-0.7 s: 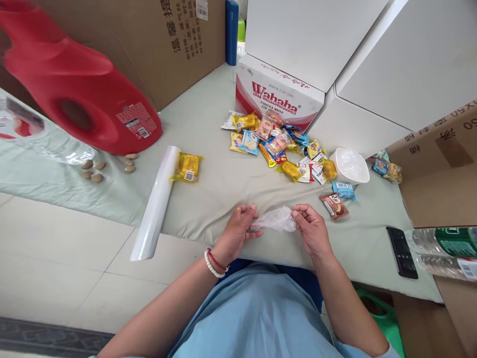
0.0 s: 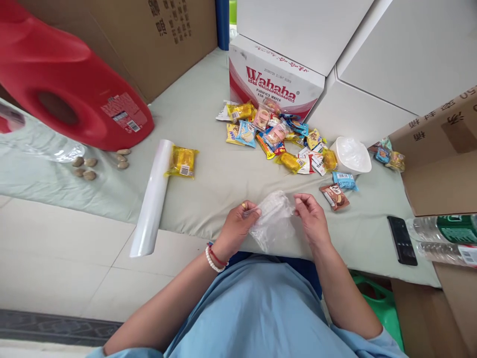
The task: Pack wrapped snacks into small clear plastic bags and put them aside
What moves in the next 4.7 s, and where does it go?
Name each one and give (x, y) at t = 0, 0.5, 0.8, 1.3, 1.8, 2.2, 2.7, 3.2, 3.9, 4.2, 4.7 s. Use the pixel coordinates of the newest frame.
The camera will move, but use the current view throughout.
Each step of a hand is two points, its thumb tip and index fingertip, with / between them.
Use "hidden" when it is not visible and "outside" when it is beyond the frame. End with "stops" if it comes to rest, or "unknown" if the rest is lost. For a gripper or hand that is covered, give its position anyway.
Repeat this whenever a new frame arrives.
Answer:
clear plastic sheet: (273, 219) (265, 210) (268, 209) (268, 202) (271, 196) (268, 195) (274, 193) (269, 210) (264, 213) (271, 216) (272, 208)
left hand: (265, 210)/(256, 216) (253, 205)/(248, 205) (266, 221)/(260, 216) (233, 199)/(228, 205) (232, 202)/(229, 204) (229, 206)/(225, 207) (263, 201)/(254, 200) (260, 203)/(259, 205) (233, 210)/(243, 205) (244, 200)/(244, 204) (239, 194)/(234, 198)
right hand: (297, 199)/(295, 199) (284, 210)/(281, 211) (284, 210)/(283, 210) (311, 208)/(309, 210) (318, 184)/(314, 189) (300, 179)/(299, 180) (275, 227)/(266, 225) (277, 201)/(289, 178) (288, 200)/(284, 204) (293, 200)/(291, 205) (303, 223)/(302, 222)

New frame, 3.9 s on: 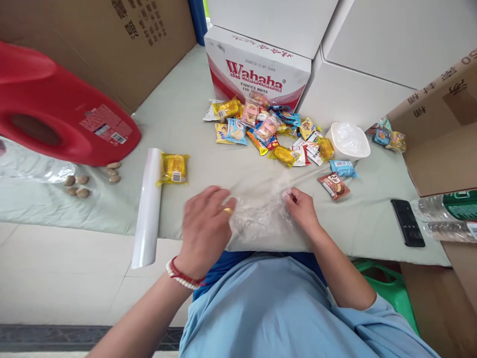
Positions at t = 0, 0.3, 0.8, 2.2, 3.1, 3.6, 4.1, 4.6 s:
clear plastic sheet: (261, 211) (270, 213) (270, 205) (261, 212) (262, 206) (260, 194) (262, 202) (267, 201)
left hand: (228, 212)/(238, 206) (239, 200)/(241, 204) (234, 195)/(230, 199) (222, 197)/(224, 198) (237, 217)/(250, 210) (230, 205)/(233, 188) (231, 200)/(231, 186) (231, 200)/(230, 185)
right hand: (285, 196)/(282, 199) (291, 195)/(289, 200) (302, 217)/(302, 215) (277, 200)/(260, 193) (240, 165)/(246, 168) (249, 223)/(238, 214) (300, 227)/(299, 227) (292, 227)/(297, 238)

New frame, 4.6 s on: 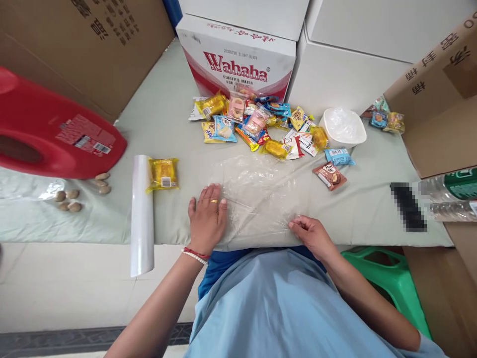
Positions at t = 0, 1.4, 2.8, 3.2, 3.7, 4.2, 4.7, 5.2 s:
light blue snack packet: (225, 128) (225, 128) (239, 126) (251, 198) (280, 178) (303, 170) stops
yellow snack packet with black stripe: (209, 131) (209, 131) (209, 131) (209, 131) (209, 131) (209, 131) (242, 159) (257, 202)
left hand: (223, 201)/(222, 186) (238, 189)/(229, 171) stops
right hand: (287, 223)/(294, 232) (245, 246)/(238, 245) (246, 132)/(246, 123) (267, 191)/(269, 178) (283, 190)/(279, 174) (221, 143)/(227, 134) (242, 151)/(242, 160) (256, 201)/(251, 196)

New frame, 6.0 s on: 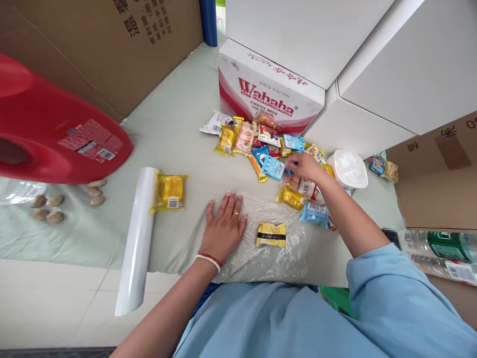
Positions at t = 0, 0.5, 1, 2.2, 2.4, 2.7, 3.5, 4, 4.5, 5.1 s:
clear plastic sheet: (267, 239) (267, 239) (267, 239) (267, 239) (267, 239) (267, 239) (267, 239) (266, 240) (278, 237) (259, 224)
yellow snack packet with black stripe: (271, 235) (271, 235) (271, 235) (270, 237) (265, 234) (267, 235) (257, 233) (266, 236) (266, 236) (265, 231)
second yellow snack packet with black stripe: hidden hidden hidden (271, 233) (267, 232) (268, 231) (257, 231) (264, 232) (264, 232) (264, 227)
left hand: (245, 216)/(242, 196) (245, 217)/(242, 197) (245, 217)/(242, 197) (246, 217)/(242, 197) (247, 217)/(243, 197) (247, 217)/(243, 197) (238, 216)/(237, 199) (224, 283)/(224, 280) (233, 242)/(227, 242) (230, 216)/(228, 213)
right hand: (287, 165)/(284, 164) (289, 142)/(283, 139) (255, 131)/(252, 127) (270, 250)/(267, 221) (268, 244)/(263, 222) (275, 241)/(265, 223) (259, 245)/(251, 224) (299, 284)/(292, 274) (309, 239)/(308, 244) (270, 234)/(265, 218)

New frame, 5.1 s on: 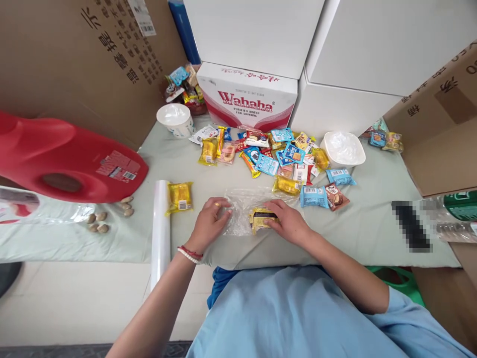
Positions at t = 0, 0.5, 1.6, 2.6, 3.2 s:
clear plastic sheet: (253, 211) (251, 211) (259, 215) (256, 210) (263, 212)
yellow snack packet with black stripe: (263, 218) (264, 220) (258, 214) (257, 209) (260, 212)
second yellow snack packet with black stripe: (263, 216) (264, 219) (258, 213) (258, 208) (261, 211)
left hand: (230, 209)/(229, 207) (260, 233)/(269, 219) (249, 230)/(256, 232) (255, 217)/(264, 212) (264, 222)/(268, 215)
right hand: (268, 220)/(262, 207) (268, 218)/(263, 214) (261, 231)/(245, 222) (265, 224)/(254, 220) (272, 209)/(271, 211)

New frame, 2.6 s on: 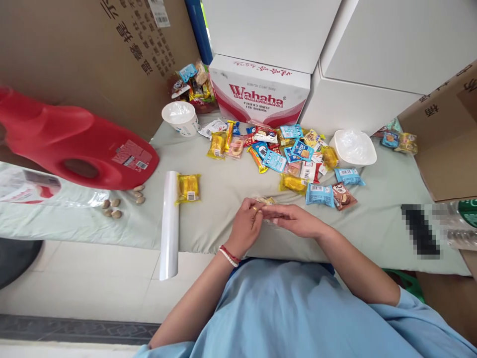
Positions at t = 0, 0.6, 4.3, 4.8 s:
clear plastic sheet: (264, 204) (270, 207) (395, 125) (395, 125)
yellow snack packet with black stripe: (264, 203) (267, 207) (395, 125) (395, 125)
right hand: (271, 219)/(260, 214) (278, 205)/(277, 206) (363, 131)/(365, 136) (373, 135)/(375, 136)

